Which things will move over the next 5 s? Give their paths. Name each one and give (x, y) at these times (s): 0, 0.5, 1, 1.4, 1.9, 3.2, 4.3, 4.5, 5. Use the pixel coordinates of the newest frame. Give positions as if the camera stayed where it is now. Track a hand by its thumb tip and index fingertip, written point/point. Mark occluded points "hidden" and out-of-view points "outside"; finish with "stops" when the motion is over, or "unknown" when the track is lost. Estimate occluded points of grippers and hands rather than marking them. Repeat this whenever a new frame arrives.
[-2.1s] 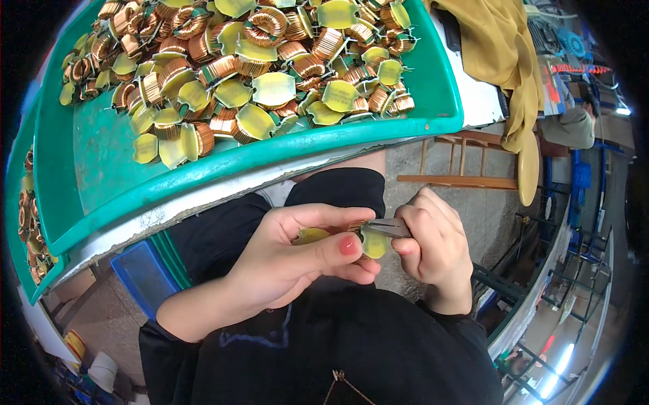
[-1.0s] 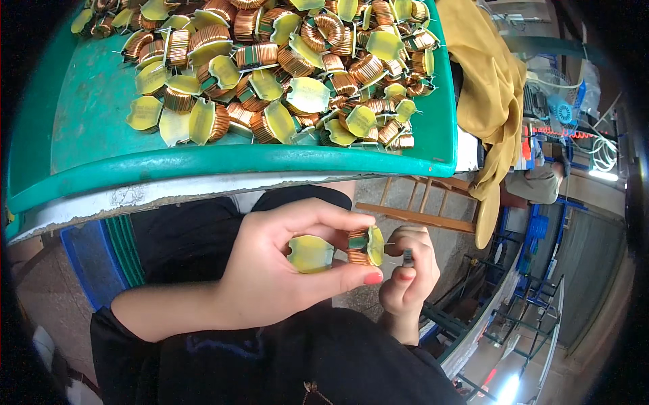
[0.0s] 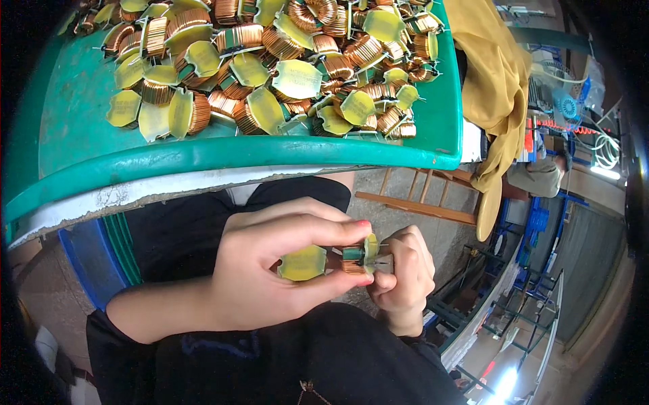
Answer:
needle-nose pliers with green handles: (385, 263) (388, 251) (391, 239) (390, 239) (388, 241) (387, 235) (388, 231) (386, 228) (388, 234)
copper coil with yellow base: (359, 256) (358, 239) (364, 252) (368, 258) (365, 258) (356, 252) (356, 246) (353, 241) (356, 251)
copper coil with yellow base: (302, 262) (297, 247) (300, 254) (304, 257) (303, 254) (302, 261) (298, 249) (296, 245) (296, 253)
left hand: (346, 280)/(366, 228) (363, 272)/(367, 227) (363, 272)/(375, 256) (362, 276)/(374, 264) (361, 275)/(368, 270) (357, 290)/(348, 197) (354, 285)/(345, 235) (352, 283)/(341, 230) (360, 291)/(344, 242)
right hand: (357, 272)/(375, 246) (396, 249)/(388, 234) (385, 250)/(377, 243) (380, 247)/(376, 240) (378, 251)/(377, 243) (372, 244)/(379, 239) (365, 237)/(380, 224) (362, 233)/(378, 222) (369, 240)/(378, 220)

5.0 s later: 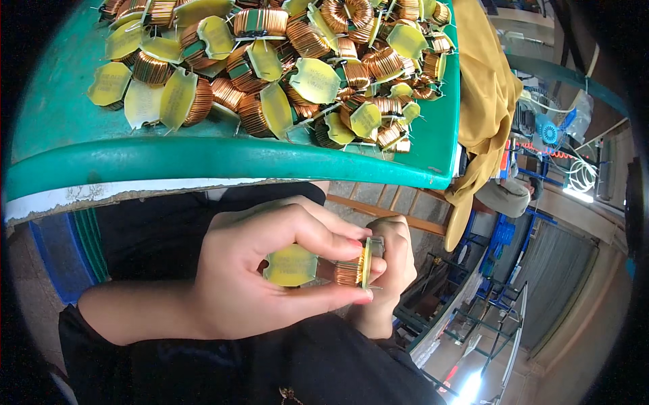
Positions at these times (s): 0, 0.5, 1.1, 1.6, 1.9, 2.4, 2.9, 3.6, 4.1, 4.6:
needle-nose pliers with green handles: (376, 247) (406, 261) (375, 285) (376, 286) (378, 288) (382, 292) (377, 308) (389, 283) (397, 293) (381, 308)
copper coil with yellow base: (353, 266) (351, 260) (351, 273) (352, 276) (350, 280) (366, 293) (366, 303) (370, 306) (367, 296) (369, 304)
copper coil with yellow base: (290, 265) (287, 260) (285, 270) (284, 272) (284, 274) (287, 294) hidden hidden hidden hidden
left hand: (351, 305)/(345, 258) (349, 300)/(339, 251) (339, 307)/(335, 265) (344, 310)/(338, 269) (342, 310)/(337, 272) (349, 317)/(348, 288) (350, 320)/(358, 297) (352, 323)/(366, 306) (354, 320)/(361, 293) (357, 327)/(368, 300)
right hand: (359, 253)/(365, 232) (412, 268)/(379, 243) (366, 292)/(357, 255) (365, 296)/(361, 260) (362, 298)/(364, 263) (371, 309)/(371, 262) (360, 322)/(362, 273) (364, 287)/(369, 255) (389, 312)/(369, 265) (372, 328)/(360, 275)

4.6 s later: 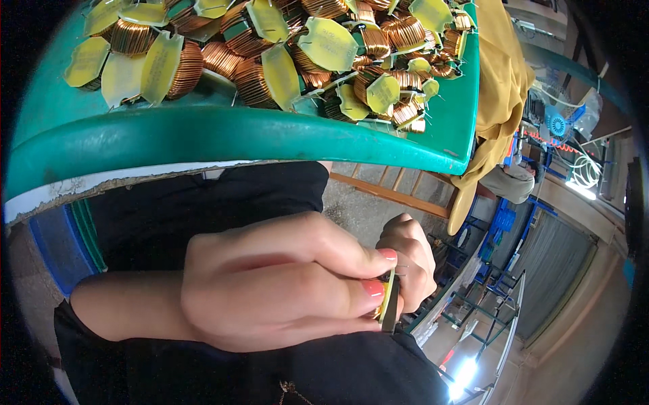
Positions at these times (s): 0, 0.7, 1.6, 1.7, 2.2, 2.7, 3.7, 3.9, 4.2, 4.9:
needle-nose pliers with green handles: (391, 301) hidden (411, 201) (407, 201) (404, 210) (420, 228) (371, 198) (360, 198) (358, 201) (378, 216)
copper coil with yellow base: (382, 302) (427, 358) hidden hidden hidden hidden hidden hidden hidden hidden
left hand: (368, 324)/(384, 301) outside/(440, 293) unknown
right hand: (382, 324)/(368, 264) (454, 209)/(424, 210) (424, 197)/(392, 206) (421, 194)/(389, 203) (425, 202)/(393, 211) (435, 232)/(398, 228) (378, 210)/(343, 203) (365, 213)/(335, 204) (363, 206)/(334, 201) (389, 216)/(349, 227)

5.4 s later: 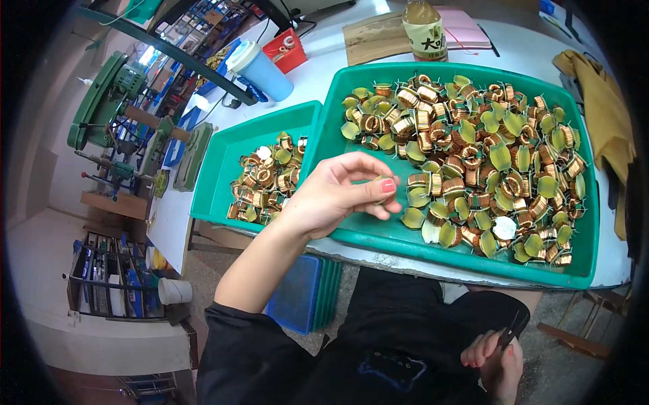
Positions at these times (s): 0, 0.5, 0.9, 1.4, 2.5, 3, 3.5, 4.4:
needle-nose pliers with green handles: (507, 337) (501, 351) (525, 346) (507, 332) (509, 328) (510, 322) (537, 319) (507, 329)
copper coil with yellow base: (383, 189) (449, 249) (469, 305) (470, 320) (476, 322) (482, 318) (486, 318) (490, 329)
left hand: (389, 188)/(392, 179) (449, 277)/(457, 218) (456, 353)/(454, 282) (455, 355)/(466, 305) (459, 346)/(477, 309) (468, 343)/(480, 306) (468, 339)/(492, 299) (481, 328)/(504, 305)
right hand: (525, 340)/(500, 349) (504, 364)/(480, 350) (507, 370)/(495, 342) (489, 340)/(505, 320) (495, 332)/(511, 320) (497, 323)/(515, 316) (537, 334)/(530, 324) (496, 331)/(512, 321)

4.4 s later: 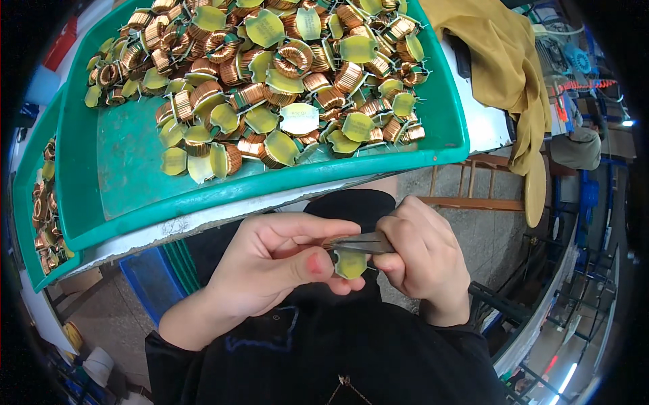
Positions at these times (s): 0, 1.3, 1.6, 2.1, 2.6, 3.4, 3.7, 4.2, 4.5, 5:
needle-nose pliers with green handles: (375, 243) (386, 251) (381, 253) (391, 246) (402, 239) (397, 241) (396, 240) (396, 238) (395, 236) (420, 234)
copper coil with yellow base: (349, 260) (345, 245) (341, 247) (358, 249) (350, 265) (355, 262) (358, 263) (350, 260) (352, 254) (359, 256)
left hand: (331, 269)/(353, 220) (346, 278)/(344, 217) (346, 280)/(343, 220) (361, 287)/(357, 208) (320, 268)/(371, 242) (334, 260)/(356, 226) (339, 258)/(356, 230) (364, 294)/(324, 193) (361, 291)/(321, 199) (365, 286)/(329, 200)
right hand: (360, 252)/(376, 230) (365, 260)/(380, 234) (360, 264)/(382, 238) (387, 263)/(393, 240) (390, 252)/(389, 235) (383, 254)/(390, 239) (383, 253)/(393, 240) (382, 252)/(391, 240) (383, 245)/(393, 235) (383, 242)/(394, 226)

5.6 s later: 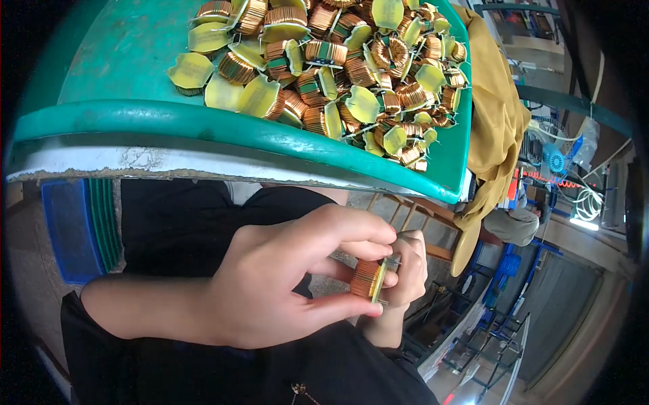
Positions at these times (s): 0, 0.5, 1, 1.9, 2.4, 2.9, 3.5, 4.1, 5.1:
needle-nose pliers with green handles: (392, 262) (413, 273) (416, 271) (444, 266) (383, 290) (388, 310) (380, 321) (405, 291) (389, 276)
copper coil with yellow base: (369, 279) (384, 285) (379, 283) (371, 277) (367, 274) (384, 298) (382, 299) (380, 300) hidden
left hand: (361, 307)/(379, 226) (376, 313)/(401, 231) (363, 311)/(383, 229) (361, 306)/(380, 234) (359, 311)/(384, 254) (370, 312)/(389, 279) (365, 306)/(380, 290) (361, 327)/(395, 278) (362, 326)/(395, 260)
right hand: (371, 260)/(379, 243) (387, 277)/(384, 243) (386, 264)/(380, 240) (417, 282)/(389, 258) (378, 299)/(365, 269) (380, 311)/(374, 278) (364, 305)/(368, 278) (391, 297)/(379, 262) (370, 291)/(377, 251)

